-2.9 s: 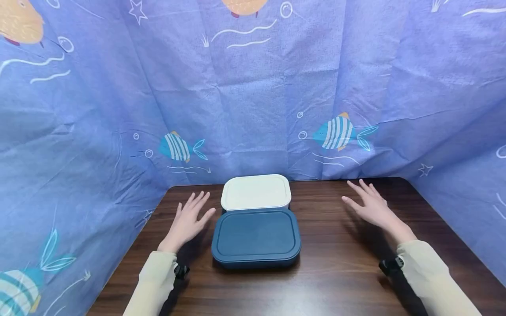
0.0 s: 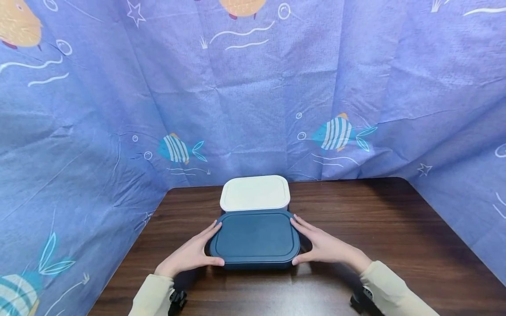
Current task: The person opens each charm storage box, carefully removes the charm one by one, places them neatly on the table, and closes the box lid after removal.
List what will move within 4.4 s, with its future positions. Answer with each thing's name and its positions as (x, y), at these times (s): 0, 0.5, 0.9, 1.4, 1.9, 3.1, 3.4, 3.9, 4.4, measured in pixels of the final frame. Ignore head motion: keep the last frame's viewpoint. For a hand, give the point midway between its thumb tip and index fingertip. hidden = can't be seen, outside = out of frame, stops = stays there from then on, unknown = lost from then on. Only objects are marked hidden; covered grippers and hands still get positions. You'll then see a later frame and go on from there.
dark blue box lid: (254, 235) (254, 234) (253, 231) (251, 225) (250, 216) (234, 198) (229, 190) (219, 176) (199, 160)

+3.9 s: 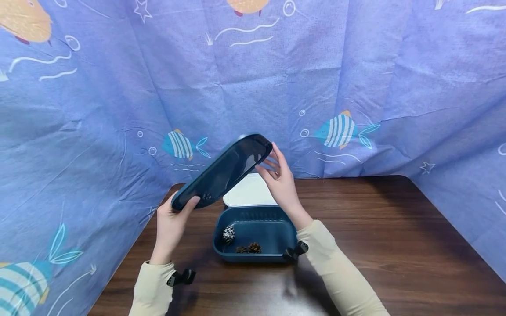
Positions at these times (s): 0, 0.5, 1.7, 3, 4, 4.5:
dark blue box lid: (223, 171) (202, 156) (168, 162) (168, 204) (175, 222) (178, 222)
left hand: (194, 195) (180, 186) (140, 175) (138, 208) (151, 228) (151, 230)
right hand: (266, 155) (237, 161) (196, 183) (181, 226) (188, 241) (191, 240)

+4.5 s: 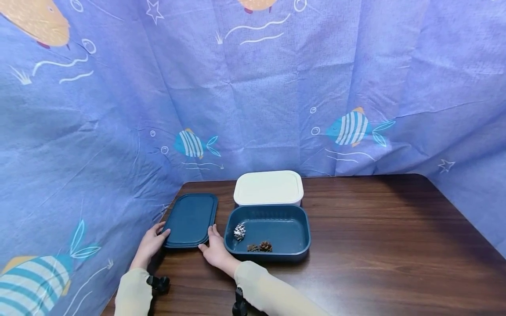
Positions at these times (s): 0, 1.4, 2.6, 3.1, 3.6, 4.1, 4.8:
left hand: (164, 227) (167, 232) (180, 209) (206, 191) (224, 184) (228, 185) (236, 192)
right hand: (202, 237) (203, 239) (202, 213) (242, 190) (283, 177) (304, 180) (301, 193)

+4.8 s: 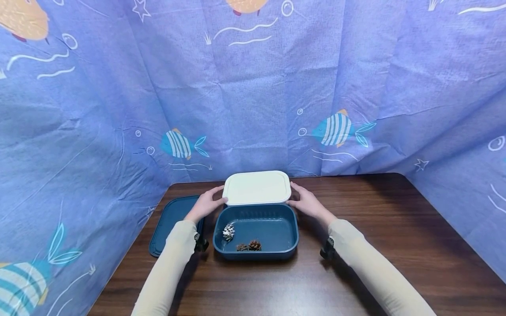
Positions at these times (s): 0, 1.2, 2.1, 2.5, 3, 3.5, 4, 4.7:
white box lid: (257, 187) (256, 187) (245, 189) (245, 189) (244, 188) (244, 184) (246, 180) (245, 166)
dark blue storage box: (256, 231) (254, 232) (240, 233) stops
white storage box: (257, 202) (256, 203) (245, 203) (247, 198) stops
left hand: (225, 193) (229, 197) (218, 199) (217, 199) (217, 199) (216, 194) (220, 192) (216, 176)
right hand: (289, 192) (285, 193) (274, 196) (274, 195) (273, 194) (273, 190) (276, 184) (279, 175)

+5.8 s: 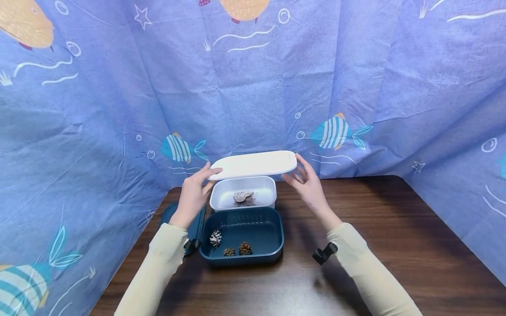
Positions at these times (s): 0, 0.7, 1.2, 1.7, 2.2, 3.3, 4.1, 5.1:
white box lid: (253, 164) (283, 168) (300, 163) (306, 163) (313, 172) (322, 201) (316, 211) (313, 216)
left hand: (219, 174) (246, 181) (265, 190) (281, 204) (297, 213) (304, 229) (298, 236) (296, 241)
right hand: (291, 165) (315, 154) (320, 155) (331, 158) (341, 161) (344, 189) (338, 201) (337, 209)

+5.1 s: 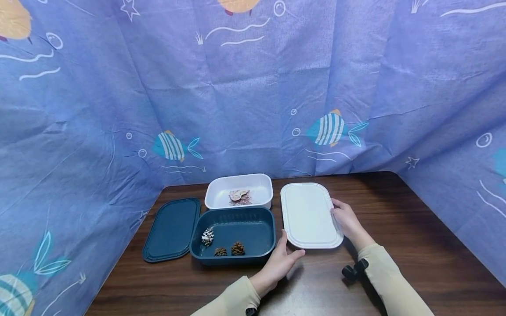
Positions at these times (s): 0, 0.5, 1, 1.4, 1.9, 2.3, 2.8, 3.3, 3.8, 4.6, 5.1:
left hand: (294, 240) (294, 241) (293, 239) (293, 239) (294, 239) (294, 239) (298, 240) (292, 220) (234, 203) (202, 222) (201, 233)
right hand: (334, 206) (334, 208) (331, 208) (328, 207) (326, 207) (326, 206) (328, 205) (332, 192) (320, 179) (293, 163) (268, 158)

